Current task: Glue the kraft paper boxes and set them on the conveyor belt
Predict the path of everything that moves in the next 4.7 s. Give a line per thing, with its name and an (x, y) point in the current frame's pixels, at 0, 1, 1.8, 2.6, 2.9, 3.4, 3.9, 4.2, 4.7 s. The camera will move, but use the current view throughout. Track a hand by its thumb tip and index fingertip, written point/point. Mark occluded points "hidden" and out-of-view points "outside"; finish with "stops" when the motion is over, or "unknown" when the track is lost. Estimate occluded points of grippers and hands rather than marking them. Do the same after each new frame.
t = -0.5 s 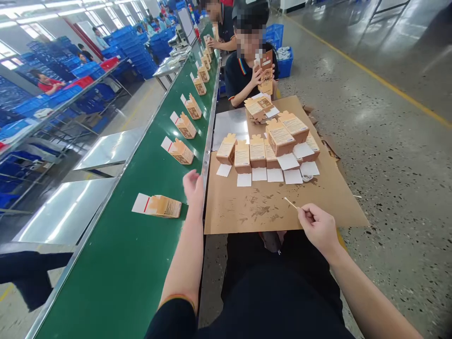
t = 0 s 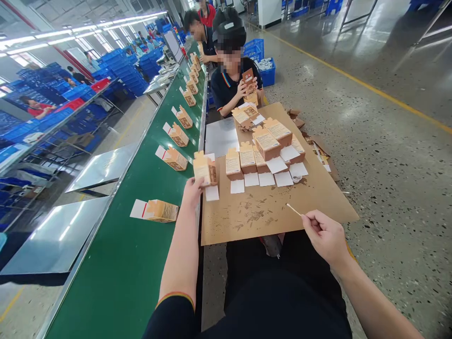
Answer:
thin wooden glue stick: (295, 211) (264, 211) (269, 212) (295, 212) (288, 219) (245, 225) (270, 213) (271, 216) (281, 208)
kraft paper box: (220, 170) (226, 207) (149, 236) (161, 211) stops
kraft paper box: (250, 86) (250, 86) (250, 86) (213, 162) (207, 193) (220, 202) (229, 208) (189, 216) (150, 230)
right hand: (302, 216)/(308, 229) (270, 214)/(273, 224) (276, 216)/(284, 227) (300, 217)/(307, 230) (294, 224)/(299, 237) (249, 225)/(253, 233) (275, 217)/(280, 228) (277, 220)/(283, 232) (287, 213)/(294, 225)

